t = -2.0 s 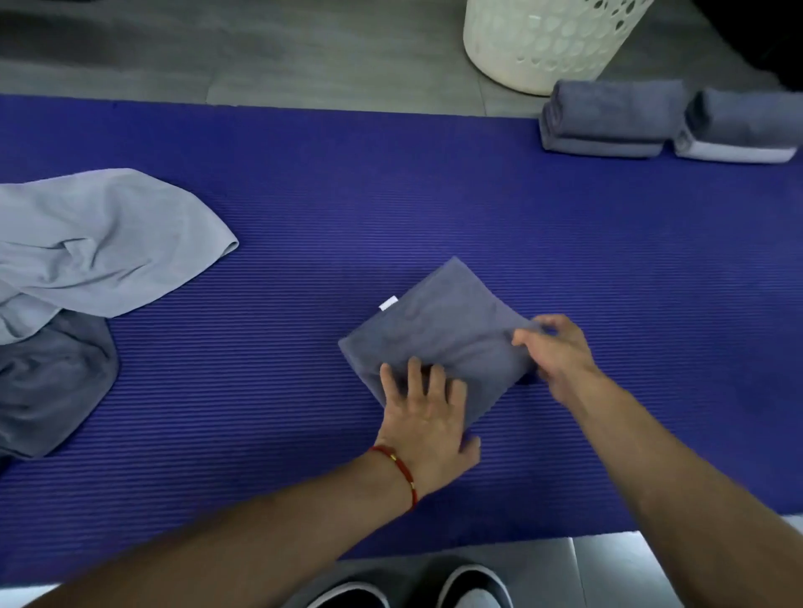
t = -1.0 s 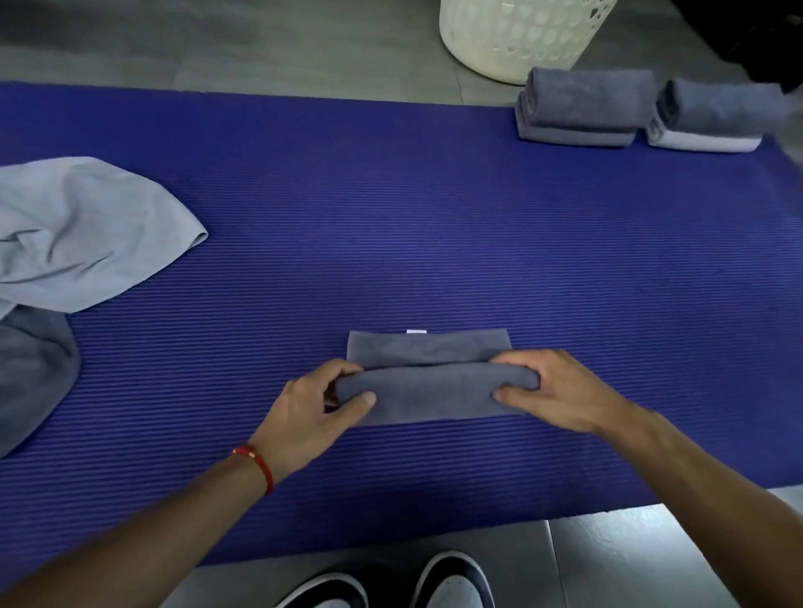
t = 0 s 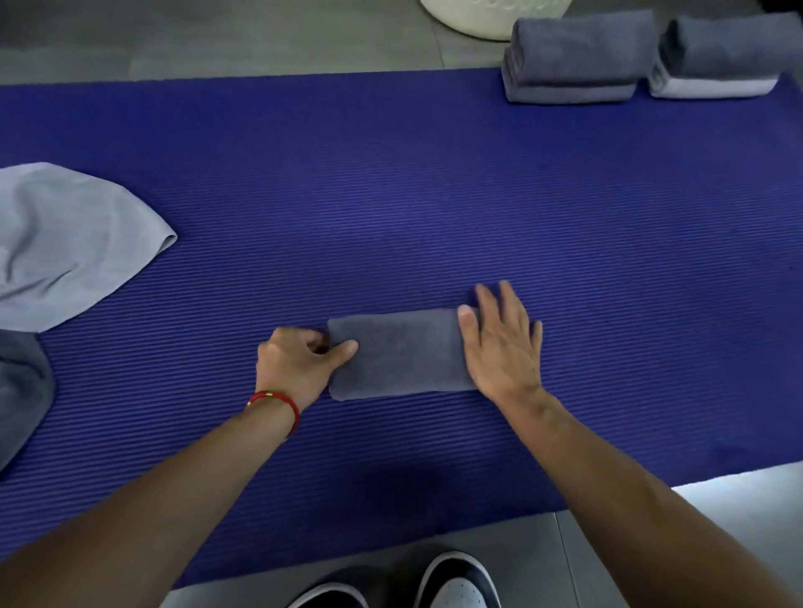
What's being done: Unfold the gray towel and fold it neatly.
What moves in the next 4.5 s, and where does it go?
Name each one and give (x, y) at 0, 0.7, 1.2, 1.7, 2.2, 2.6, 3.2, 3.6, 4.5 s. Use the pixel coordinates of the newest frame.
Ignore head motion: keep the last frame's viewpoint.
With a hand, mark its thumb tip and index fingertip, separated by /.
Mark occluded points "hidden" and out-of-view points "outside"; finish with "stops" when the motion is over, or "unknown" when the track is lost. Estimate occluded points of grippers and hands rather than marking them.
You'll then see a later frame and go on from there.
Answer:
small gray towel: (412, 353) (436, 291) outside outside (429, 61) (417, 81) (408, 85) (420, 81) (420, 81)
left hand: (354, 341)/(338, 358) (364, 271)/(348, 277) outside outside (366, 39)/(367, 46) (359, 61)/(349, 74) (395, 84)/(386, 60) (372, 260)/(365, 185) (371, 270)/(368, 189)
right hand: (465, 309)/(485, 285) (501, 252)/(502, 274) outside outside (490, 24)/(494, 37) (465, 46)/(482, 50) (419, 67)/(429, 54) (395, 247)/(393, 174) (401, 258)/(390, 180)

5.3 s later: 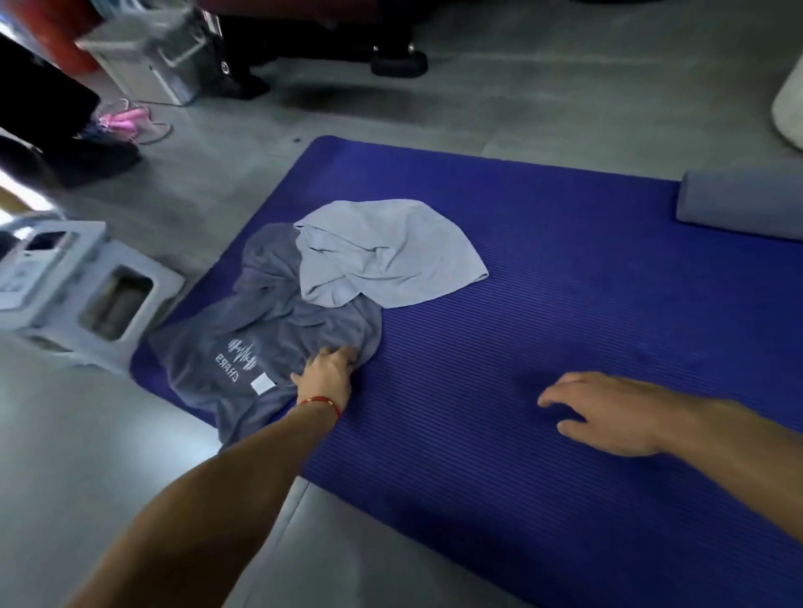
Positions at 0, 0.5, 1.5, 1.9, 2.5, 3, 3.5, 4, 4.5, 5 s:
gray towel with CHARS logo: (261, 338) (437, 397) (462, 385) (543, 403) (677, 452) (667, 474) (661, 472) (784, 411) outside outside
light gray towel: (383, 251) (383, 251) (390, 255) (422, 228) (447, 273) stops
left hand: (347, 371)/(352, 358) (679, 452)/(689, 444) (366, 254)/(368, 239) (410, 231)/(412, 207) (600, 387)/(608, 380) (554, 422)/(551, 390) (538, 440)/(528, 434) (700, 349)/(660, 327) outside unknown
right hand: (554, 421)/(533, 394) (657, 390)/(628, 386) (454, 411)/(437, 391) (785, 453)/(735, 422) outside (633, 371)/(640, 339) (642, 355)/(654, 364) outside unknown

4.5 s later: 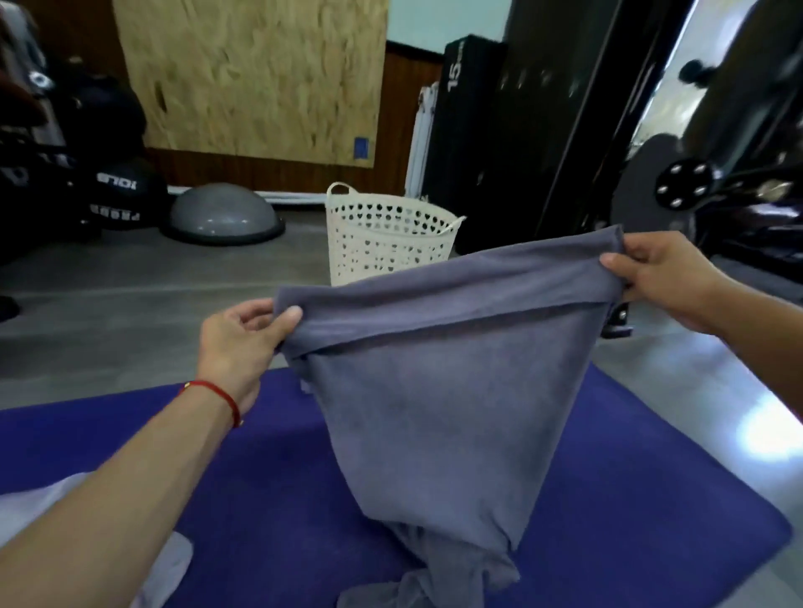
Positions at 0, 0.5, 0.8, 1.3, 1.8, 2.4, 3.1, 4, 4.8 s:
gray towel with CHARS logo: (452, 407) (507, 370) (464, 423) (487, 487) (533, 488) (533, 488) (533, 488) (443, 529) (419, 539)
left hand: (298, 316)/(290, 306) (407, 172)/(405, 172) (436, 247)/(436, 245) (537, 354)/(539, 361) (601, 401)/(606, 384) (467, 551)/(431, 514) outside/(352, 581) outside outside
right hand: (603, 261)/(587, 262) (766, 244)/(749, 247) (667, 365)/(654, 371) (710, 495)/(700, 500) (689, 467)/(688, 448) (538, 522)/(521, 504) (395, 518)/(375, 491) (300, 431)/(303, 434) (253, 445)/(240, 438)

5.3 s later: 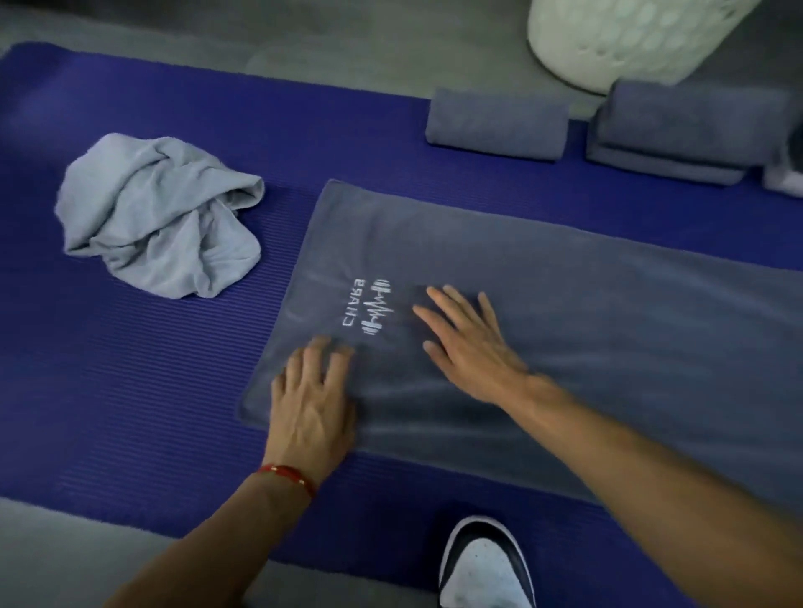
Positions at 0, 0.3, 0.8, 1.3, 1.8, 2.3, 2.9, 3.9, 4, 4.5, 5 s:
gray towel with CHARS logo: (558, 338) (558, 338) (558, 338) (558, 338) (589, 386) (580, 387) (556, 365) (556, 365) (556, 365) (556, 365) (562, 356)
left hand: (340, 411)/(343, 356) (542, 507)/(576, 492) (571, 506)/(606, 512) (669, 340)/(680, 308) (653, 330)/(665, 292) (643, 334)/(658, 296) (645, 333)/(659, 296) (355, 364)/(381, 330) (309, 355)/(332, 320) (318, 249)/(328, 224) (328, 198)/(338, 197)
right hand: (428, 338)/(421, 307) (628, 437)/(624, 398) (783, 563)/(778, 549) outside/(801, 365) (740, 273)/(746, 263) outside outside (376, 407)/(417, 376) (314, 415)/(349, 373) (231, 432)/(252, 404) (265, 389)/(272, 389)

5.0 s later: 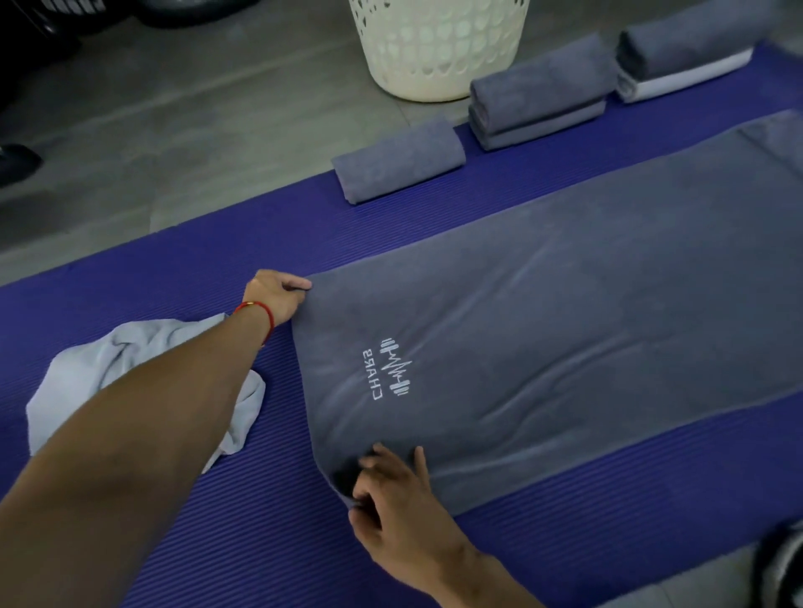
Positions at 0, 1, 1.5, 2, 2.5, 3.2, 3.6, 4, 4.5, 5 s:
gray towel with CHARS logo: (565, 313) (612, 298) (618, 297) (632, 303) (640, 292) (739, 174) (697, 19) (628, 70) (623, 9) (539, 269)
left hand: (299, 294)/(307, 288) (732, 99)/(751, 97) outside (794, 117)/outside outside outside outside outside outside (420, 374)/(440, 373)
right hand: (351, 501)/(355, 497) outside outside outside outside outside unknown

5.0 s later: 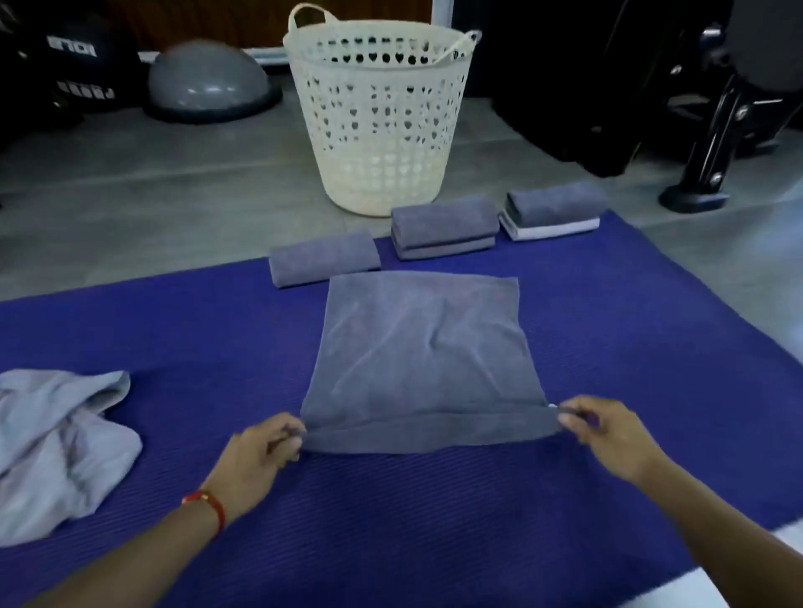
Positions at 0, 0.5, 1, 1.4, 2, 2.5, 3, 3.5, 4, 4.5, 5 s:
gray towel with CHARS logo: (427, 361) (439, 438) (440, 451) (441, 454) (440, 439) (431, 432) (431, 432) (431, 432) (430, 433) (430, 406) (432, 493)
left hand: (288, 446)/(302, 445) (293, 605)/outside (319, 344)/(309, 328) (332, 310)/(332, 313) (338, 312)/(321, 301) (395, 417)/(396, 377) (419, 571)/(438, 517) (397, 600)/(422, 568) (319, 581)/(346, 571) (306, 443)/(319, 441) (295, 545)/(301, 545)
right hand: (557, 422)/(559, 421) (627, 588)/(619, 584) (524, 346)/(530, 331) (504, 305)/(510, 308) (501, 306)/(515, 292) (470, 442)/(470, 402) (482, 542)/(476, 485) outside/(495, 562) (564, 561)/(554, 537) (569, 429)/(563, 422) (587, 522)/(578, 523)

